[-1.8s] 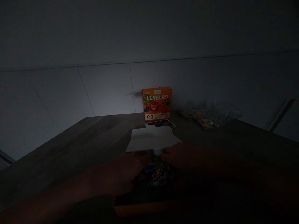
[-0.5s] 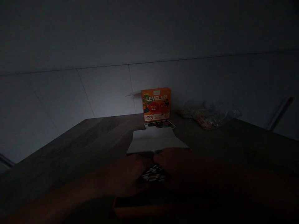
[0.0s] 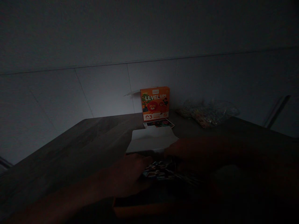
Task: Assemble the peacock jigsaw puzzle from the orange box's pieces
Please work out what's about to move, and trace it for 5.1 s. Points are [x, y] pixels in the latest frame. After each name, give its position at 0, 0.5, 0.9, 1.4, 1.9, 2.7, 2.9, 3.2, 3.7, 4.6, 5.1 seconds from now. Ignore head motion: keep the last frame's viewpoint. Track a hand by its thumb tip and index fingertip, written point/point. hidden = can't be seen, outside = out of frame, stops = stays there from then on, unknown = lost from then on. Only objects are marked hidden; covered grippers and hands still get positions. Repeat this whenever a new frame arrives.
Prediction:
flat orange puzzle box with flap lid: [159, 178] [159, 178] [159, 178] [159, 178] [159, 178] [159, 178] [159, 178] [159, 178] [159, 178] [156, 178] [143, 165]
large bunch of colorful puzzle pieces: [160, 170] [160, 169] [159, 169] [158, 170] [158, 169] [152, 172] [150, 171] [148, 171] [148, 169] [149, 145] [161, 125]
small bunch of orange-backed puzzle pieces: hidden hidden hidden hidden hidden hidden hidden hidden hidden [157, 182] [146, 171]
left hand: [150, 181]/[158, 172] [151, 182]/[159, 172] [150, 181]/[159, 170] [150, 181]/[157, 172] [151, 182]/[159, 171] [148, 180]/[156, 168] [150, 179]/[157, 167] [144, 183]/[150, 170] [143, 183]/[151, 167] [137, 147]/[134, 141] [127, 146]/[131, 136]
right hand: [181, 172]/[170, 167] [183, 154]/[181, 156] [182, 180]/[173, 163] unknown

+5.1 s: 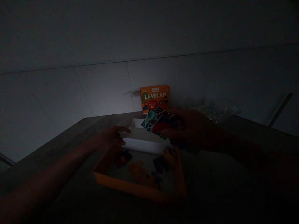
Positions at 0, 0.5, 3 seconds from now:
flat orange puzzle box with flap lid: [143, 164] hidden [156, 127]
large bunch of colorful puzzle pieces: [161, 123] [151, 173] [162, 191]
small bunch of orange-backed puzzle pieces: [145, 169] hidden [145, 142]
right hand: [159, 132]/[162, 123] [156, 186]/[153, 172] [158, 144]/[157, 141]

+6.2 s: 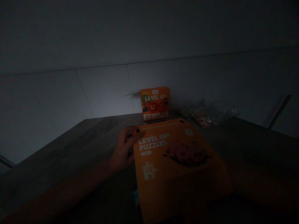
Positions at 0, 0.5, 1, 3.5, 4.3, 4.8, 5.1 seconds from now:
flat orange puzzle box with flap lid: [173, 159] [163, 127] [160, 125] [103, 128] stops
small bunch of orange-backed puzzle pieces: hidden [148, 154] [147, 153] [150, 154] [155, 156] [157, 157] [157, 157]
left hand: [141, 148]/[144, 133] [142, 134]/[145, 142] [141, 131]/[142, 143] [109, 135]/[111, 127] [153, 158]/[156, 150] [148, 147]/[151, 144] [148, 140]/[149, 134]

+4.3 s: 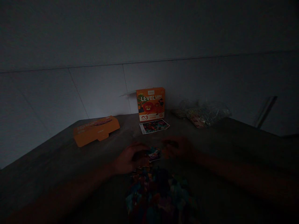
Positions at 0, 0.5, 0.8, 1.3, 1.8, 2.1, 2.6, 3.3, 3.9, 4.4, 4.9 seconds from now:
small bunch of orange-backed puzzle pieces: [150, 157] [152, 158] [152, 158] [152, 158] [152, 158] [152, 158] [152, 158] [152, 157] [148, 151] [148, 154] [147, 155]
puzzle reference picture card: [154, 126] [154, 127] [154, 126] [153, 115] stops
left hand: [148, 159]/[151, 151] [143, 148]/[146, 145] [144, 141]/[145, 135] [143, 123]/[141, 122] [140, 131]/[140, 131] [147, 157]/[154, 149] [148, 168]/[153, 151] [146, 164]/[152, 153] [143, 146]/[146, 149] [138, 149]/[143, 150] unknown
right hand: [167, 146]/[161, 142] [164, 123]/[165, 123] [166, 122]/[167, 121] [162, 116]/[164, 116] unknown

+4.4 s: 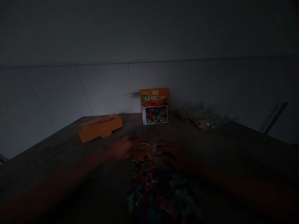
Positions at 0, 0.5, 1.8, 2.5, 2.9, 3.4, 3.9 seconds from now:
right hand: [164, 156]/[156, 152] [164, 156]/[156, 152] [164, 156]/[158, 151] [164, 155]/[160, 151] [168, 148]/[165, 146] [163, 154]/[158, 151] [168, 144]/[162, 138]

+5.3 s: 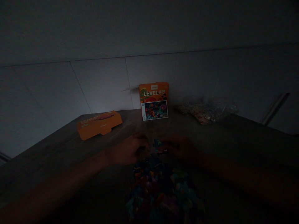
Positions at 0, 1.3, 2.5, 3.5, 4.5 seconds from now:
large bunch of colorful puzzle pieces: [162, 190] [168, 188] [155, 153] [150, 144] [150, 144]
small bunch of orange-backed puzzle pieces: [153, 149] [148, 146] [151, 139] [148, 134] [148, 134]
left hand: [146, 155]/[149, 154] outside/[172, 170] [154, 165]/[155, 144] [146, 154]/[148, 136] [147, 153]/[151, 138]
right hand: [164, 145]/[160, 143] [176, 154]/[176, 151] [158, 162]/[160, 143] [153, 151]/[150, 138] [153, 151]/[150, 138]

